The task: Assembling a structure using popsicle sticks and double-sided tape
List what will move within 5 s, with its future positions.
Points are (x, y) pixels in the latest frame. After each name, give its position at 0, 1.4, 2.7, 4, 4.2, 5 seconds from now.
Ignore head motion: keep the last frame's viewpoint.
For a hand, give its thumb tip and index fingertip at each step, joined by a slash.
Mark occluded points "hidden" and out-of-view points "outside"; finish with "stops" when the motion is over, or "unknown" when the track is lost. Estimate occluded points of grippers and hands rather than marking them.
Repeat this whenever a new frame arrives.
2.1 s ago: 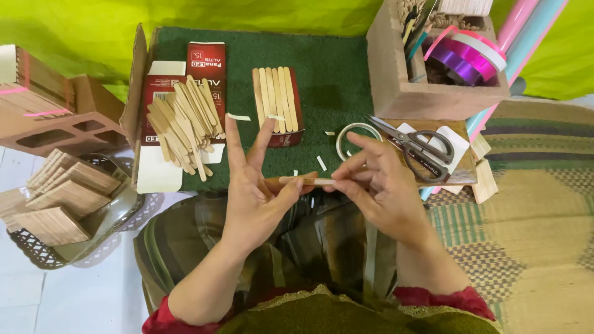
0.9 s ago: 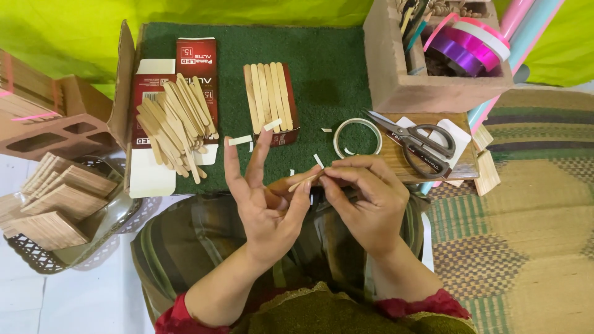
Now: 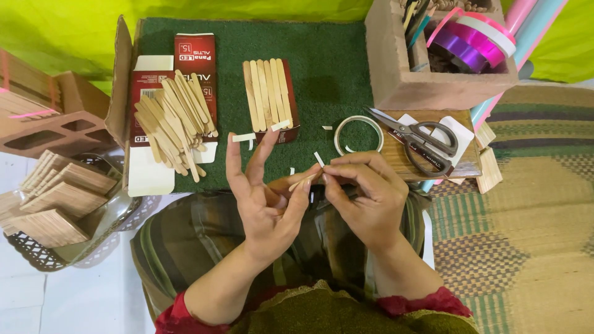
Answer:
small white double-sided tape strip: (244, 137) (243, 132) (244, 130) (241, 147) (238, 145) (246, 149)
small white double-sided tape strip: (279, 125) (284, 123) (285, 125) (287, 132) stops
left hand: (304, 186)/(233, 143) (299, 180)/(234, 137) (298, 177)/(234, 135) (299, 183)/(235, 156) (298, 182)/(227, 148) (299, 183)/(236, 152)
right hand: (327, 170)/(328, 167) (319, 167)/(323, 163) (314, 168)/(319, 166) (321, 168)/(320, 170) (324, 166)/(325, 169) (319, 170)/(322, 170)

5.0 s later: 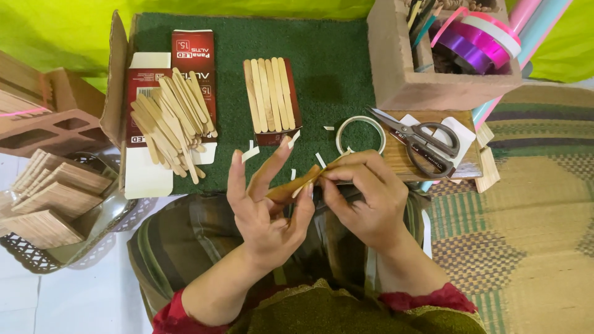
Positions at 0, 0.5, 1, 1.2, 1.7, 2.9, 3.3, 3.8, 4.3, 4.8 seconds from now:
small white double-sided tape strip: (251, 153) (243, 146) (252, 150) (257, 155) (242, 149) (249, 151) (262, 161) (262, 159) (245, 149) (236, 138)
small white double-sided tape strip: (294, 138) (290, 137) (295, 136) (301, 142) (285, 136) (290, 138) (298, 143) (299, 142) (284, 134) (277, 128)
left hand: (304, 188)/(240, 157) (300, 186)/(235, 150) (305, 185)/(245, 155) (307, 187)/(245, 157) (300, 185)/(232, 153) (302, 184)/(241, 152) (308, 186)/(252, 162) (308, 184)/(253, 158) (302, 180)/(238, 150) (295, 174)/(228, 140)
right hand: (325, 175)/(329, 175) (328, 177)/(330, 175) (325, 178)/(327, 176) (323, 174)/(326, 176) (326, 174)/(327, 172) (323, 173)/(326, 173) (324, 169)/(327, 174) (324, 167)/(329, 177) (339, 165)/(340, 167) (339, 168)/(338, 163)

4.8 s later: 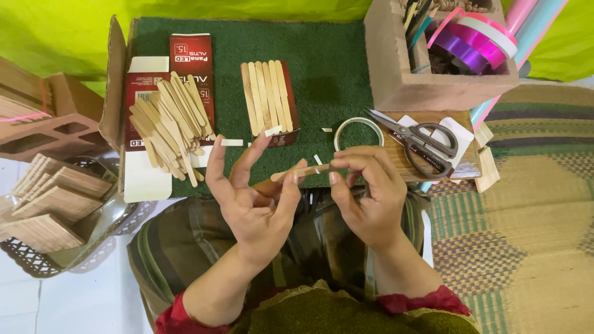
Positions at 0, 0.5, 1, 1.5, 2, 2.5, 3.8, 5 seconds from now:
wooden popsicle stick: (311, 170) (311, 168) (310, 165) (307, 157) (299, 148) (290, 133) (299, 92) (293, 95)
small white double-sided tape strip: (232, 142) (232, 139) (234, 127) (231, 116) (228, 109) (213, 93) hidden (260, 1)
small white double-sided tape strip: (273, 131) (273, 129) (276, 123) (270, 114) (262, 109) (249, 92) hidden (280, 33)
white tape backing paper: (323, 168) (324, 166) (331, 165) (336, 158) (351, 133) hidden hidden hidden
left hand: (292, 177)/(224, 144) (294, 173)/(223, 141) (288, 165)/(230, 128) (280, 154)/(226, 116) (268, 143)/(225, 110) (261, 131)/(208, 93) (280, 44)/outside (290, 56)/outside
right hand: (336, 169)/(334, 165) (333, 166)/(334, 167) (342, 164)/(340, 165) (351, 156)/(348, 159) (364, 136)/(359, 137) (350, 131)/(358, 126) (309, 118)/(311, 114) (301, 119)/(302, 113)

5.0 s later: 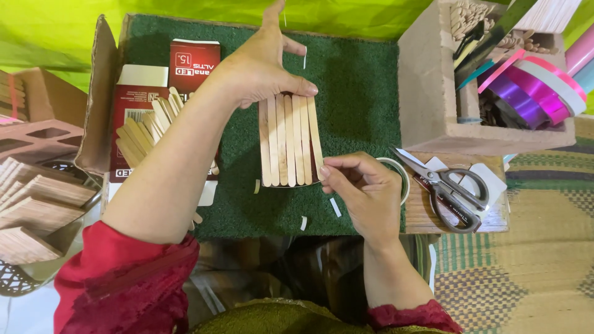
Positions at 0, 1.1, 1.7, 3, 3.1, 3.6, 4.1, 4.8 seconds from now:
small white double-sided tape strip: (304, 58) (306, 65) (309, 66) (314, 71) stops
left hand: (315, 89)/(278, 3) (313, 92)/(278, 12) (307, 71)/(277, 10) (310, 91)/(283, 16) stops
right hand: (323, 170)/(325, 163) (305, 187)/(316, 174) (305, 187)/(315, 175) (305, 187)/(313, 180) stops

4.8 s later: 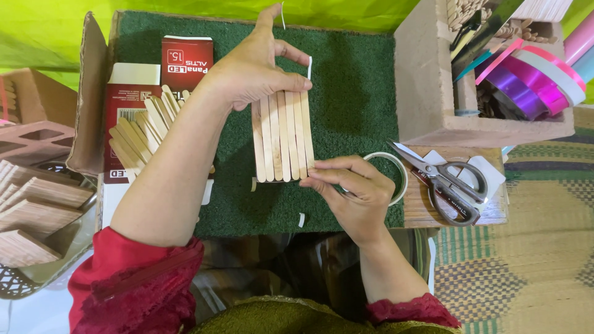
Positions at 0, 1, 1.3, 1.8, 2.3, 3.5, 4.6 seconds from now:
small white double-sided tape strip: (282, 16) (292, 17) (293, 20) (293, 20) (294, 24) (275, 19) (284, 21)
small white double-sided tape strip: (309, 68) (313, 70) (315, 70) (315, 71) (314, 72) (301, 58) (307, 64)
left hand: (307, 84)/(277, 7) (310, 93)/(285, 7) (313, 95)/(288, 13) (313, 94)/(287, 14) (311, 92)/(288, 18) (310, 83)/(268, 10) (309, 84)/(279, 14)
right hand: (302, 180)/(312, 174) (302, 180)/(311, 172) (301, 179)/(312, 171) (300, 178)/(312, 169) (302, 177)/(312, 171) (304, 176)/(313, 172) (300, 175)/(299, 163)

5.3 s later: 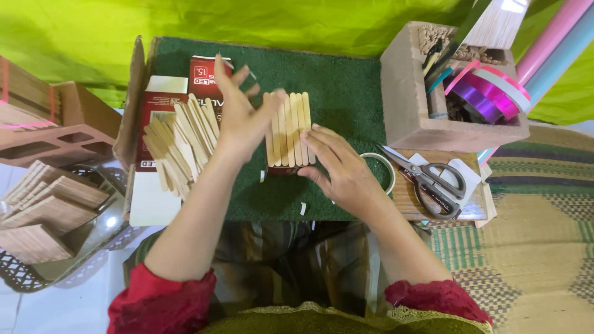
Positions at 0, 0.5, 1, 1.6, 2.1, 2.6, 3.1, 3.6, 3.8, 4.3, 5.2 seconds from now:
small white double-sided tape strip: (255, 70) (226, 90) hidden hidden hidden hidden hidden hidden (251, 46) (268, 38) (262, 40)
small white double-sided tape strip: (251, 73) hidden hidden hidden hidden hidden hidden (235, 69) (272, 62) (303, 82) (296, 72)
left hand: (283, 91)/(217, 55) (294, 137)/(212, 83) (308, 146)/(215, 77) (313, 145)/(221, 78) (313, 143)/(222, 78) (313, 144)/(223, 81) (313, 141)/(222, 81) (289, 103)/(222, 56) (297, 92)/(247, 39) (301, 99)/(262, 32) (299, 100)/(257, 35)
right hand: (299, 170)/(304, 137) (309, 103)/(307, 93) (292, 92)/(297, 98) (280, 95)/(288, 101) (285, 90)/(288, 98) (268, 98)/(270, 88) (254, 92)/(262, 93) (313, 163)/(325, 99) (312, 182)/(315, 116) (296, 178)/(314, 133) (289, 182)/(309, 137)

